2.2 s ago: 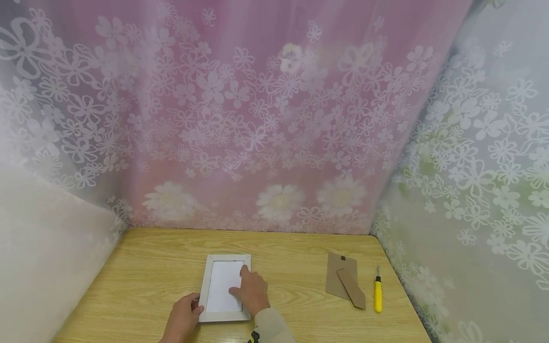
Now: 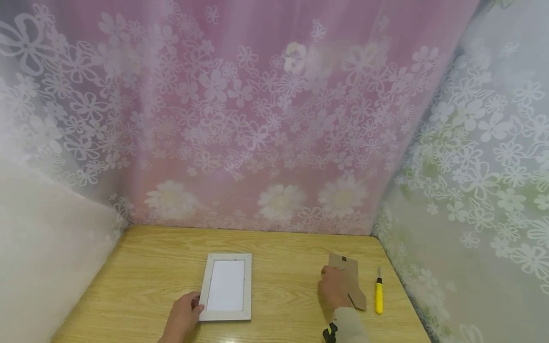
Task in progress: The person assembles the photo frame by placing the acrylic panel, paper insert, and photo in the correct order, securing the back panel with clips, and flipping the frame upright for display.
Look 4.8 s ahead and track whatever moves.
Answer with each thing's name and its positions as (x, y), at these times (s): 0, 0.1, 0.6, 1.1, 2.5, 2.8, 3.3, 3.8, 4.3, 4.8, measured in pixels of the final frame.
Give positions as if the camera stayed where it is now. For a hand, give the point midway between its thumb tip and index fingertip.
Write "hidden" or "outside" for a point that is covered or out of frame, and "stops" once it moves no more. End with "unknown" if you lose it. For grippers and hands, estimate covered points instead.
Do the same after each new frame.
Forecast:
brown cardboard back panel with stand: (345, 276) (345, 276) (345, 276) (342, 277) (324, 275) (320, 273) (312, 271) (304, 272) (297, 275) (287, 274)
right hand: (328, 277) (332, 276) (348, 275) (349, 273) (331, 276) (331, 279) (321, 277) (313, 275) (306, 275) (295, 275)

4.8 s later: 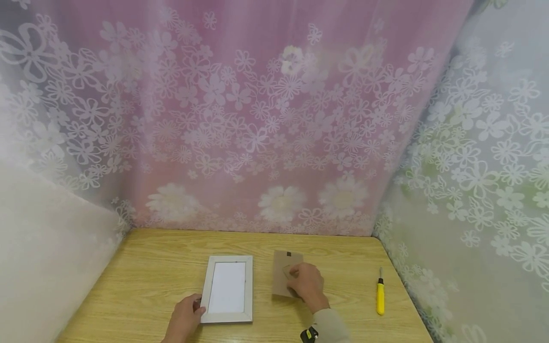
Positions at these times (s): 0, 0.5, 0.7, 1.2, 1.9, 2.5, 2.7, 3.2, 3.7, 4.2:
brown cardboard back panel with stand: (287, 274) (278, 274) (276, 274) (273, 273) (267, 273) (264, 275) (263, 275) (259, 276) (256, 277) (252, 279)
right hand: (295, 276) (287, 276) (284, 276) (280, 275) (277, 275) (274, 277) (272, 278) (269, 280) (265, 280) (262, 282)

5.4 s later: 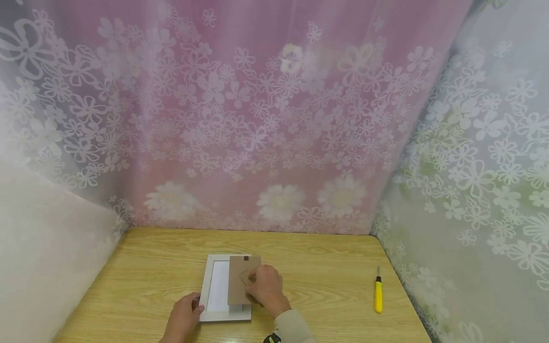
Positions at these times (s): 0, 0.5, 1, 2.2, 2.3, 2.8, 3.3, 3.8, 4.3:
brown cardboard back panel with stand: (244, 280) (241, 282) (237, 282) (229, 285) stops
right hand: (255, 282) (252, 283) (248, 284) (240, 288) (239, 288) (238, 290) stops

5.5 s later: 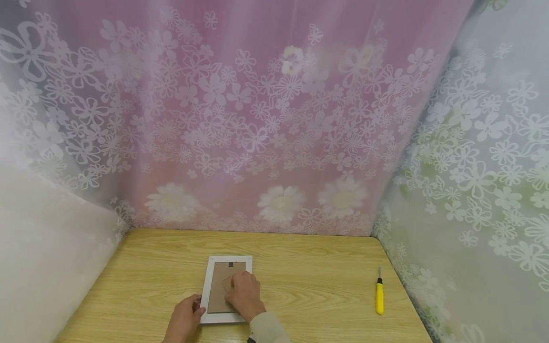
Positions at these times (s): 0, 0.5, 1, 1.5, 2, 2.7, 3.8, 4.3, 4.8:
yellow-handled screwdriver: (379, 291) (379, 291) (379, 291) (379, 291) (379, 291) (379, 291) (380, 288) (374, 284) (361, 279)
right hand: (238, 292) (240, 292) (238, 292) (239, 291) (266, 278) (359, 273) (387, 284) (378, 283) (362, 277)

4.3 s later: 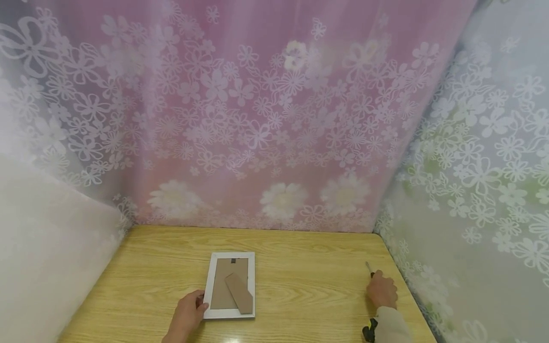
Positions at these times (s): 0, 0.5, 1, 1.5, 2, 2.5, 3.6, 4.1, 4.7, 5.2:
yellow-handled screwdriver: (377, 281) (363, 275) (345, 271) (334, 272) (322, 273) (310, 273) (279, 271) (270, 272) stops
right hand: (381, 280) (364, 273) (343, 267) (331, 269) (319, 270) (306, 271) (274, 271) (268, 272) stops

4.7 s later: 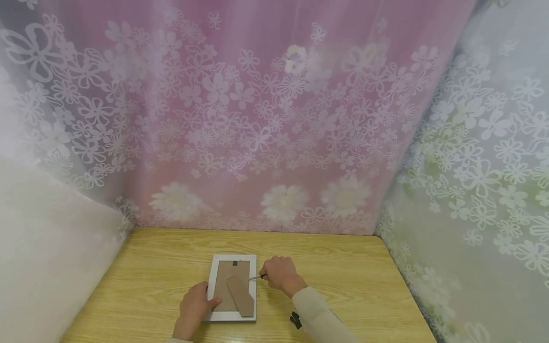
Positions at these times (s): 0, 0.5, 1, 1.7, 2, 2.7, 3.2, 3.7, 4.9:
yellow-handled screwdriver: (270, 274) (268, 272) (265, 270) (260, 270) (259, 269) (260, 268) (262, 258) (259, 255) (258, 255)
right hand: (268, 275) (268, 274) (271, 274) (266, 271) (264, 270) (264, 270) (264, 263) (261, 258) (261, 258)

